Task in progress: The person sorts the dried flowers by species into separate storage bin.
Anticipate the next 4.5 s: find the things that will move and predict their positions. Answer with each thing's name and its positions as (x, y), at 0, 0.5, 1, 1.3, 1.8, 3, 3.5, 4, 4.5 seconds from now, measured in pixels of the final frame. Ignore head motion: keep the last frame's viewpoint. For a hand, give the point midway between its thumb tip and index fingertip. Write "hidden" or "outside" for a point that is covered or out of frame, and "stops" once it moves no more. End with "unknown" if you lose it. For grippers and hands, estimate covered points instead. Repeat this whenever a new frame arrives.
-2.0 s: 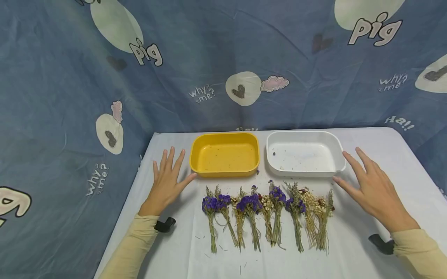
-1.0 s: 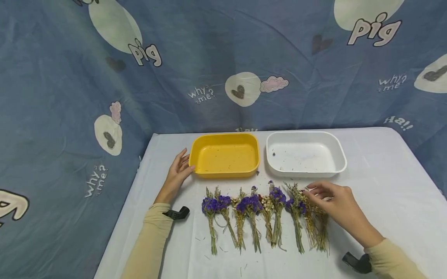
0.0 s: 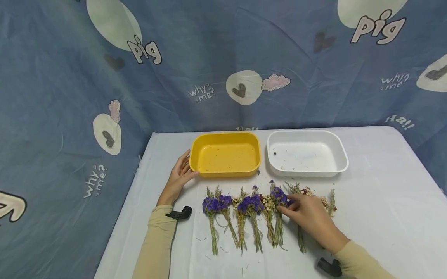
purple dried flower bunch: (279, 212) (278, 212) (280, 212) (280, 211) (281, 208) (268, 181) (259, 164) (250, 154) (240, 148)
right hand: (276, 201) (272, 201) (273, 200) (274, 199) (274, 197) (258, 170) (248, 154) (241, 145) (230, 139)

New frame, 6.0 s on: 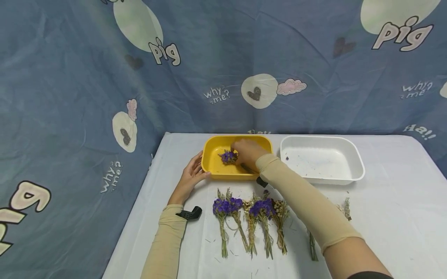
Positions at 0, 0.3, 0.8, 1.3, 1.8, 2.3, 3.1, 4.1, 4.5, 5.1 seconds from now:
purple dried flower bunch: (263, 221) (263, 221) (263, 221) (263, 221) (263, 221) (263, 221) (263, 221) (264, 220) (264, 219) (265, 212)
right hand: (226, 157) (226, 154) (237, 149) (244, 160) (256, 172) (262, 192) (260, 221) (256, 232) (257, 231) (258, 224)

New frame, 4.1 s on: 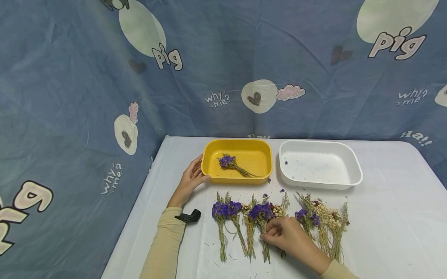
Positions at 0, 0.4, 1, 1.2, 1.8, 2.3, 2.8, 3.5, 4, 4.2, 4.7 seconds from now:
purple dried flower bunch: (263, 224) (263, 223) (264, 216) (264, 212) (264, 196) (259, 183) (255, 171) (246, 158) (240, 157) stops
right hand: (255, 236) (256, 235) (257, 228) (258, 224) (259, 203) (255, 190) (250, 176) (240, 162) (235, 159) (234, 160) (233, 164)

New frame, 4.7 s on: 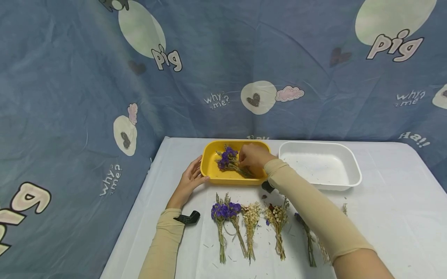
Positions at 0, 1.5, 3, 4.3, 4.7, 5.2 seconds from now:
right hand: (233, 166) (237, 151) (277, 174) (299, 221) (299, 229) (296, 231)

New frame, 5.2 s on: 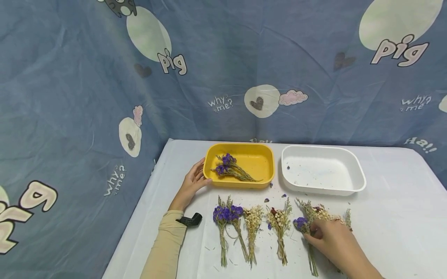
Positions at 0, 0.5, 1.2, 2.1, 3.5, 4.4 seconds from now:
purple dried flower bunch: (307, 235) (306, 235) (305, 233) (304, 216) (279, 178) (261, 162)
right hand: (299, 236) (298, 237) (296, 233) (293, 213) (266, 171) (249, 160)

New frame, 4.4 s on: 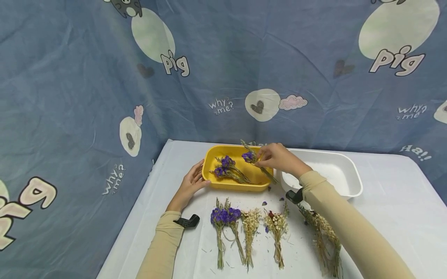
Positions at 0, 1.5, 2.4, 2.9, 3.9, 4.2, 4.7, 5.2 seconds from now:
purple dried flower bunch: (260, 165) (242, 169) stops
right hand: (248, 163) (234, 169) (237, 168) (237, 176) (230, 212) (224, 230) (218, 242) (215, 246)

